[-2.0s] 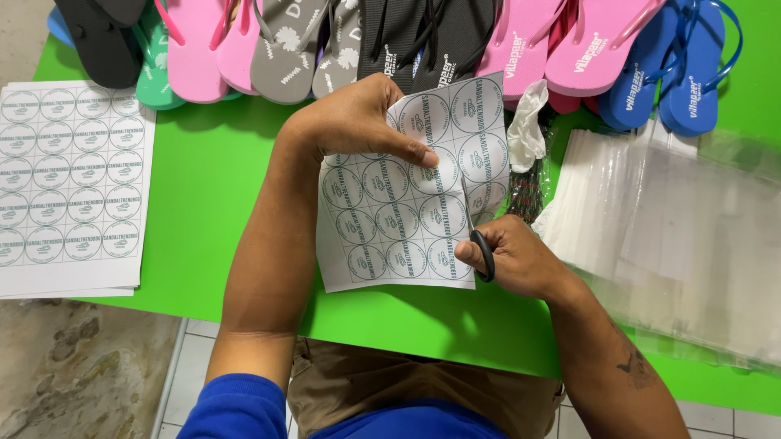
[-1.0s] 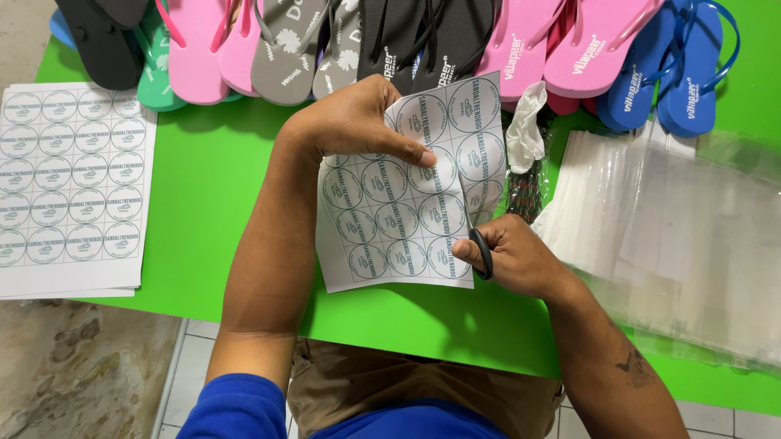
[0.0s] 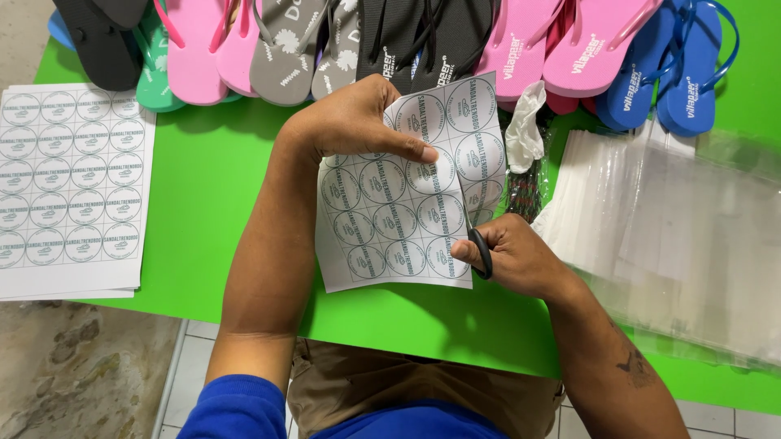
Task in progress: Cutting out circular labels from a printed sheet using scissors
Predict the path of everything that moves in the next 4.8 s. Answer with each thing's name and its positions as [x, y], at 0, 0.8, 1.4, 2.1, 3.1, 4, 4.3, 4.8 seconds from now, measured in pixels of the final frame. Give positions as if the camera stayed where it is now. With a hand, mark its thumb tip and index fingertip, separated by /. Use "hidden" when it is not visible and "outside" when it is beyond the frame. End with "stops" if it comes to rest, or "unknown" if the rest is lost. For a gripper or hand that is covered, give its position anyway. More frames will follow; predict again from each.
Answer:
left hand: [434, 161]/[402, 157] [439, 169]/[408, 165] [438, 168]/[409, 164] [443, 158]/[413, 160] [440, 169]/[416, 169] [439, 168]/[419, 169] [439, 169]/[416, 170] [440, 170]/[408, 169]

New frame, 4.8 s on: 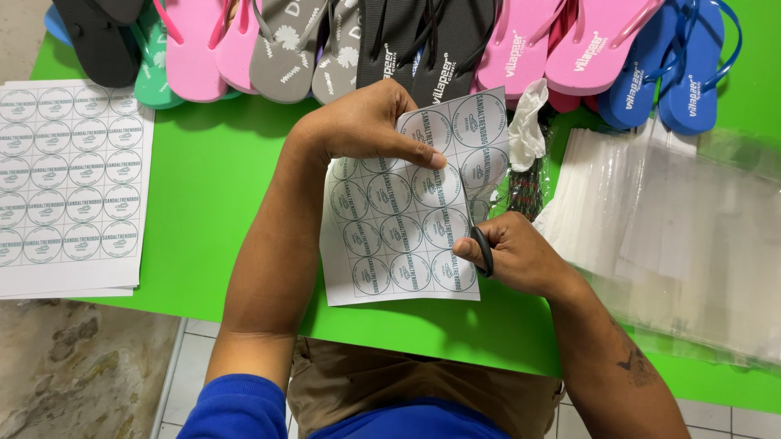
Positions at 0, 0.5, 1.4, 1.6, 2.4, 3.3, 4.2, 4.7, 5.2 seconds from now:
left hand: [441, 169]/[409, 168] [444, 174]/[416, 173] [444, 174]/[421, 172] [444, 169]/[430, 161] [443, 173]/[432, 167] [443, 171]/[431, 164] [443, 171]/[435, 163] [447, 176]/[439, 168] [448, 178]/[440, 170]
right hand: [451, 246]/[499, 260] [453, 245]/[499, 261] [452, 243]/[499, 260] [454, 237]/[483, 271] stops

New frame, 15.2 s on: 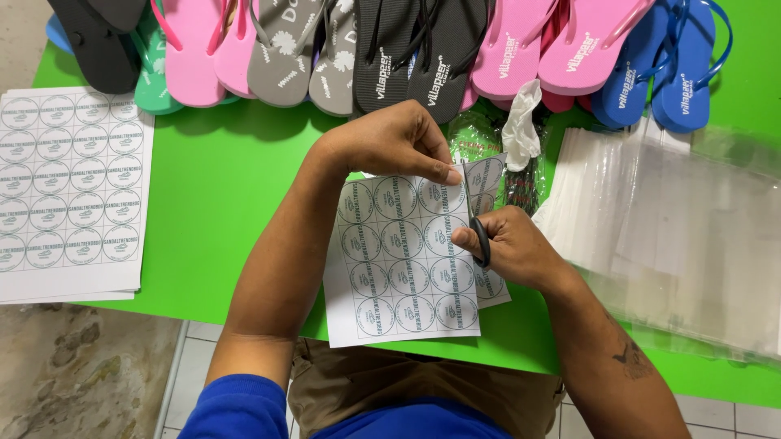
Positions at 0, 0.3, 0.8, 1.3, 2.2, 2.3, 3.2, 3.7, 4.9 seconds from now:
printed sheet of circular labels: [400, 255] [401, 255] [403, 241] [302, 162] [102, 206] stops
black-handled scissors: [472, 221] [473, 217] [480, 210] [494, 195] [554, 176] [561, 174] [565, 173] [597, 169] [559, 177]
strip of four circular labels: hidden [479, 242] [479, 242] [479, 242] [479, 242] [479, 242] [480, 231] [468, 210] [414, 175]
left hand: [453, 179]/[450, 176] [453, 176]/[448, 174] [448, 157]/[446, 159] [233, 125]/[229, 115] [291, 196]/[257, 169] [396, 217]/[375, 184] [479, 177]/[470, 172] [473, 228]/[455, 224] [487, 191]/[473, 214]
right hand: [450, 227]/[480, 264] [450, 224]/[480, 262] [441, 230]/[473, 254] [452, 205]/[458, 231] [518, 160]/[497, 182] [534, 160]/[502, 179] [490, 180]/[524, 160] [529, 162]/[559, 149] [496, 182]/[521, 162]

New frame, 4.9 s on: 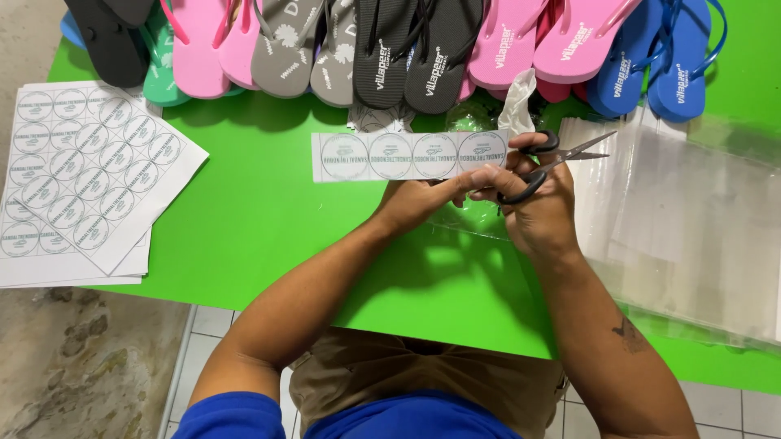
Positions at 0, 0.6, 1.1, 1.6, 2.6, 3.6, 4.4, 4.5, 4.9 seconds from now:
black-handled scissors: [554, 159] [504, 163] [471, 195] stops
strip of four circular labels: [411, 156] [390, 138] [395, 138] [397, 138] [397, 139] [394, 138] stops
left hand: [483, 171]/[471, 197] [450, 137]/[455, 144] [451, 148]/[458, 146] [452, 150]/[455, 143] [452, 151]/[454, 138] [450, 145]/[453, 130] [451, 138]/[449, 126] [450, 139]/[451, 128] [451, 143]/[450, 133]
right hand: [493, 165]/[517, 145] [492, 171]/[462, 189] [458, 194]/[446, 229] [458, 195]/[451, 235] [458, 193]/[453, 237] [454, 197]/[456, 240] [445, 200]/[451, 240] stops

